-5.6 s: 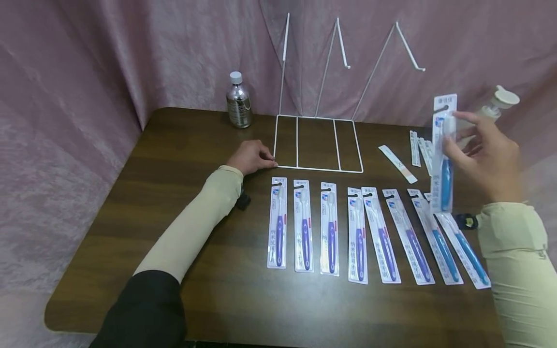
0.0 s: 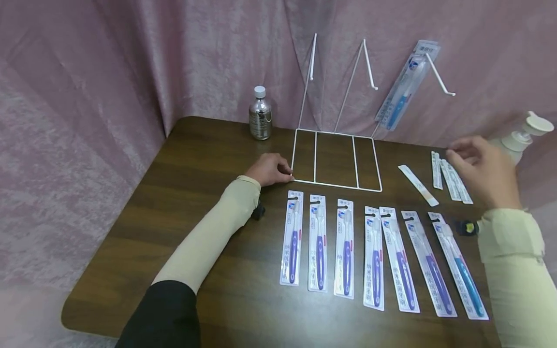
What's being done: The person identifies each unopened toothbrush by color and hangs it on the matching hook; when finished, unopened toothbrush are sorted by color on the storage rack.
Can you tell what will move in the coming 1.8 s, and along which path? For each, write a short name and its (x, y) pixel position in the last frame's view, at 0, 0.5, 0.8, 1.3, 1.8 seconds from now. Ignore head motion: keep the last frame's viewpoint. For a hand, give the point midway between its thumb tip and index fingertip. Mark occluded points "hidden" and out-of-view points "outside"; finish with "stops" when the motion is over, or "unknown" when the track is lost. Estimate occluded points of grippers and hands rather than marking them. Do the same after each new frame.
packaged blue toothbrush: (459, 266) (459, 263) (462, 256) (455, 165) (439, 141)
right hand: (441, 151) (443, 231) (444, 222) (462, 137) (450, 115)

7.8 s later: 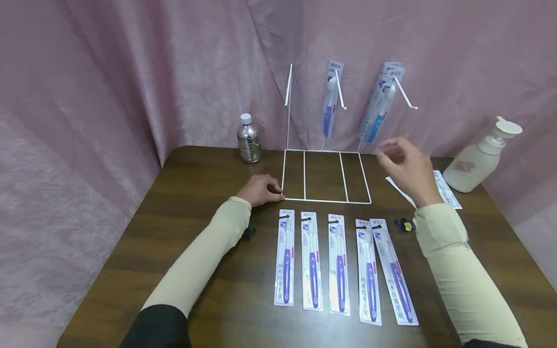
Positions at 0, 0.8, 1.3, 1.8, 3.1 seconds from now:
packaged purple toothbrush: (393, 272) (395, 271) (398, 259) (362, 167) (328, 109)
right hand: (375, 151) (381, 237) (387, 226) (363, 141) (334, 91)

